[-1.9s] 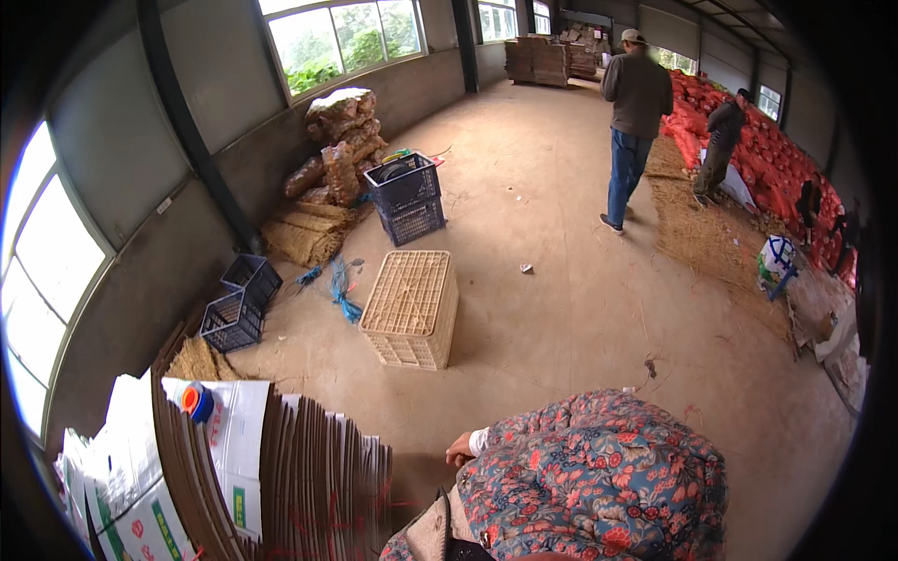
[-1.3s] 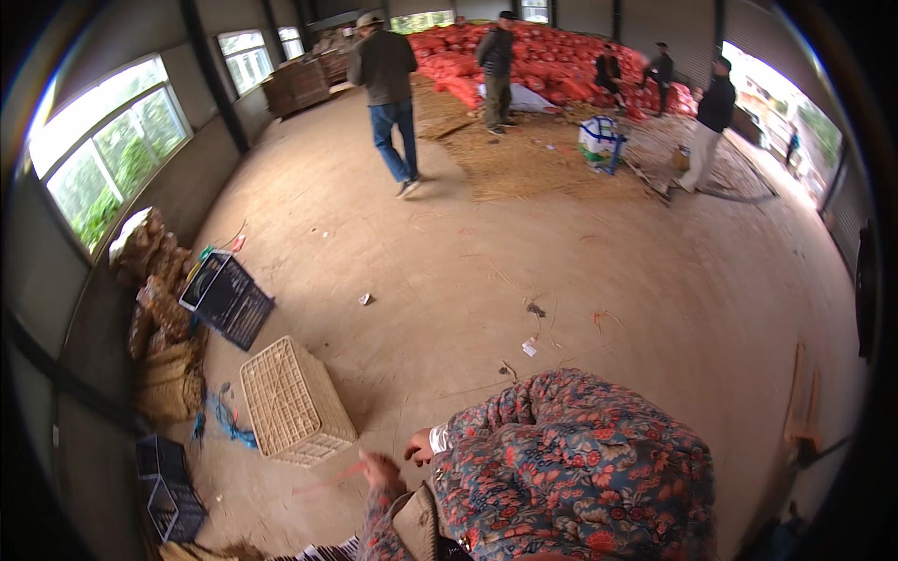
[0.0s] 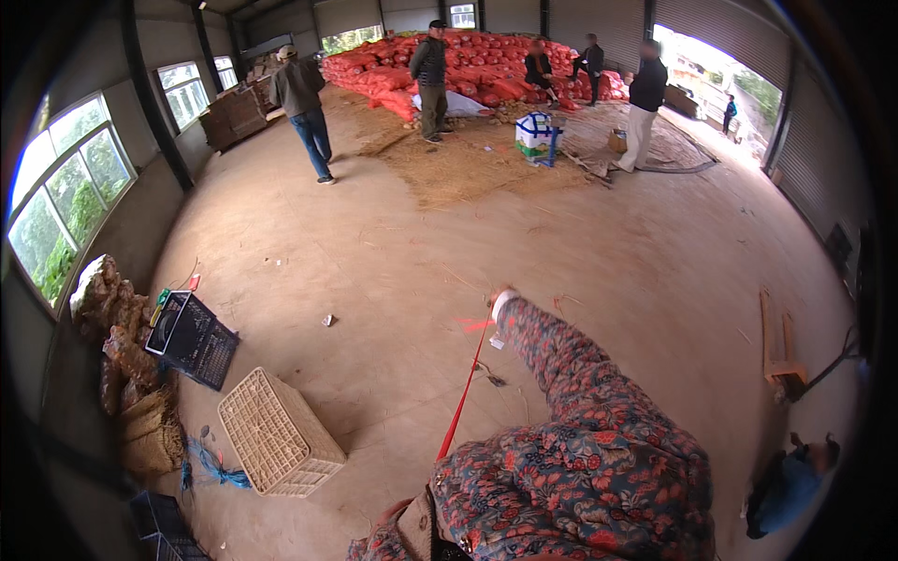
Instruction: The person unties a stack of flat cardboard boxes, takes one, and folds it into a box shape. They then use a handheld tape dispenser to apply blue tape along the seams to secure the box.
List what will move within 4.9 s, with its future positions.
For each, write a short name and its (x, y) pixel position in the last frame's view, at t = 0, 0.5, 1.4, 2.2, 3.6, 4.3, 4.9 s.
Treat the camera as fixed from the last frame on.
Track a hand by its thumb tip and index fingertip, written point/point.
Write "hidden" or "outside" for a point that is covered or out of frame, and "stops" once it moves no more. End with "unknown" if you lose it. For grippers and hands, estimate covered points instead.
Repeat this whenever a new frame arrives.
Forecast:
red plastic string: (466, 390) (544, 350) (375, 385) (412, 443) hidden hidden hidden
left hand: (412, 500)/(416, 501) (405, 465)/(410, 473) (369, 392)/(374, 391) (334, 520)/(335, 517) (333, 511)/(337, 510) outside unknown
right hand: (504, 282)/(496, 289) (633, 239)/(623, 239) (397, 411)/(394, 418) (470, 377)/(471, 374) (427, 406)/(424, 404) outside unknown

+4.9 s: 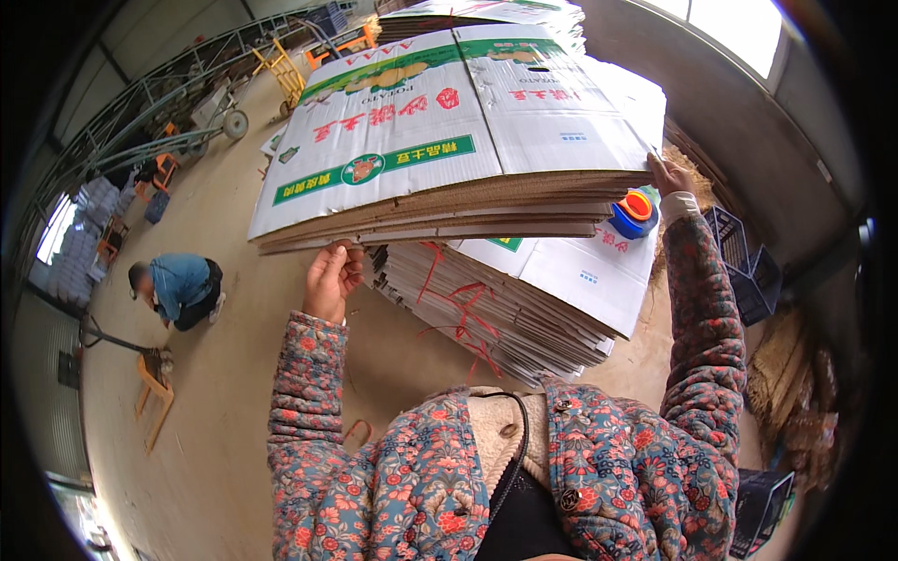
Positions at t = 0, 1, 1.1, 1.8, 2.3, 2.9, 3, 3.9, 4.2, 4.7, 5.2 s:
white printed cardboard potato box: (435, 123) (467, 166) (478, 172) (578, 200) (555, 420) (508, 425) (504, 434) (417, 436) (428, 445) stops
blue and orange tape dispenser: (633, 213) (633, 213) (633, 213) (633, 213) (633, 213) (633, 213) (633, 213) (445, 136) (439, 138) (416, 331) (388, 299)
left hand: (339, 250)/(348, 245) (339, 215)/(367, 208) (329, 214)/(363, 200) (443, 159)/(468, 171) (538, 283)/(536, 310) (483, 304)/(488, 310) (450, 296)/(468, 295) (411, 134)/(419, 139) (409, 138)/(410, 132) (350, 303)/(359, 299) (304, 277)/(342, 295)
right hand: (648, 154)/(647, 165) (553, 202)/(536, 207) (527, 256)/(527, 257) (531, 395)/(550, 365) (502, 367)/(505, 366) (473, 381)/(483, 383) (455, 393)/(464, 392) (358, 379)/(348, 353) (346, 375)/(353, 366) (329, 338)/(367, 339) (319, 339)/(352, 325)

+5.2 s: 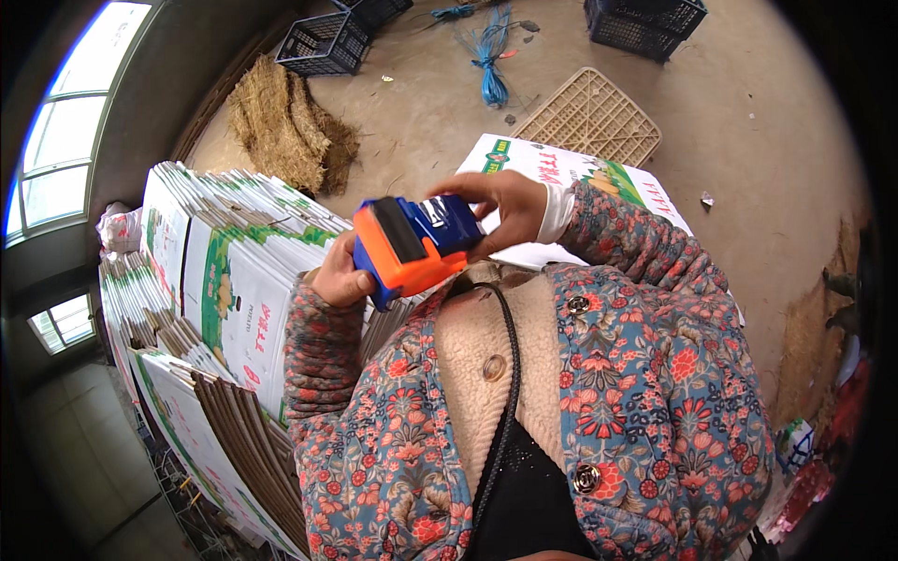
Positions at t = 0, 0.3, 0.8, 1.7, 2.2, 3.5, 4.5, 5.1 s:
blue and orange tape dispenser: (414, 245) (455, 128) (418, 103) outside (710, 33) outside (447, 93) (362, 155)
left hand: (368, 275)/(396, 232) (411, 281)/(404, 206) (432, 262)/(395, 201) (409, 246)/(365, 204) (428, 287)/(391, 222) (433, 248)/(404, 203) (441, 310)/(420, 306) (460, 306)/(446, 303)
right hand: (476, 259)/(434, 195) (490, 196)/(467, 156) (484, 202)/(455, 170) (443, 215)/(429, 198) (465, 243)/(450, 238) (462, 179)/(455, 178) (500, 122)/(507, 128) (504, 143)/(510, 152)

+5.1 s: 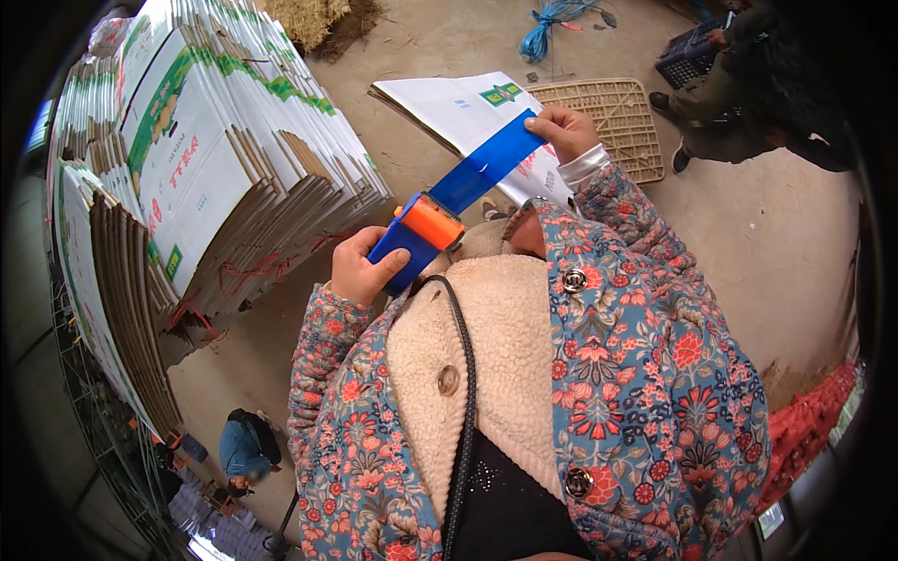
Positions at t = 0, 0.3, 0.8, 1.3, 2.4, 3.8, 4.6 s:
white printed cardboard potato box: (477, 133) (477, 133) (477, 133) (477, 133) (615, 86) (573, 152) (586, 179)
blue and orange tape dispenser: (415, 241) (424, 230) (460, 199) (459, 196) (572, 87) (469, 225) (463, 217)
left hand: (408, 254)/(395, 237) (416, 241)/(408, 226) (458, 205)/(451, 188) (456, 201)/(449, 183) (552, 131)/(534, 89) (471, 226)/(456, 230) (464, 229)/(457, 219)
right hand: (527, 122)/(527, 130) (524, 128)/(531, 137) (520, 143)/(530, 147) (515, 204)/(503, 139) (711, 150)/(719, 162) (555, 184)/(596, 162) (578, 266)/(565, 280)

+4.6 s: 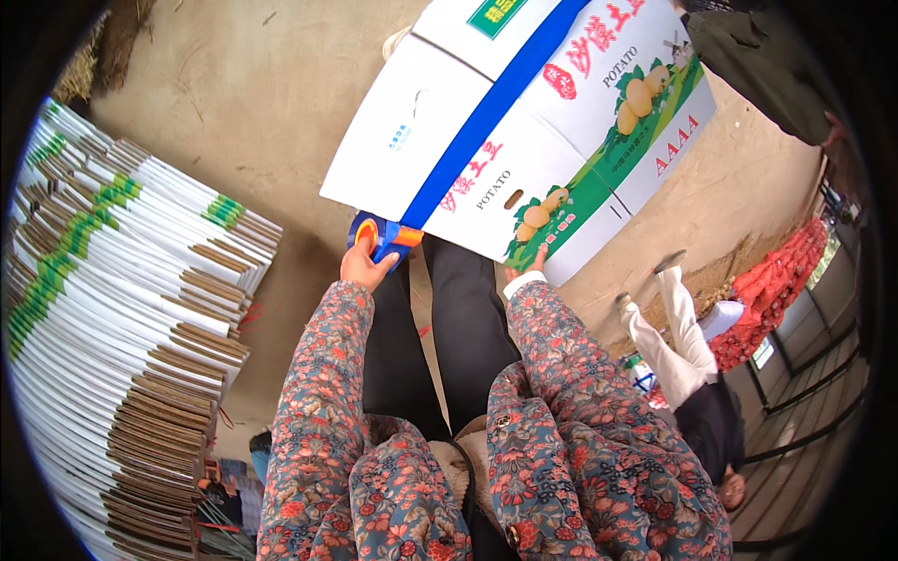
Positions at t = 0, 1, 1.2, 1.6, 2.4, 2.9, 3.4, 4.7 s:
white printed cardboard potato box: (533, 119) (679, 447) (765, 557) hidden (550, 109) (511, 99) (500, 133) (500, 126)
blue and orange tape dispenser: (382, 237) outside hidden hidden (628, 97) (499, 126) (418, 301) (419, 276)
left hand: (391, 258)/(373, 239) outside unknown
right hand: (542, 245)/(525, 252) (721, 477)/(704, 483) outside/(730, 545) (796, 491)/(800, 471) (688, 114)/(713, 105) (485, 153)/(535, 105) (489, 148)/(542, 101) (440, 193)/(436, 145)

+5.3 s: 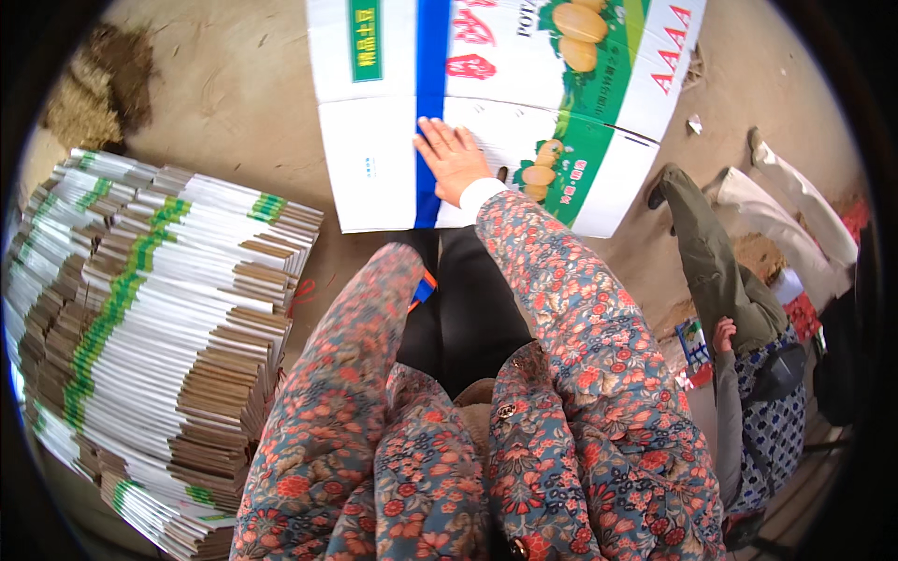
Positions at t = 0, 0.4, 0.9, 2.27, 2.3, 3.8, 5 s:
white printed cardboard potato box: (498, 91) (489, 88) (481, 41) (639, 191) (657, 224) (789, 304) (683, 394)
blue and orange tape dispenser: (421, 289) (388, 285) (408, 277) (285, 267) (275, 270) hidden hidden
left hand: (424, 234)/(408, 252) (375, 268)/(375, 287) (389, 270)/(399, 281) (267, 292)/(281, 272) (252, 296)/(269, 270) unknown
right hand: (443, 179)/(420, 136) (443, 240)/(430, 215) outside (685, 312)/(677, 293) (690, 343)/(683, 322) (679, 506)/(785, 317) (702, 346)/(759, 346)

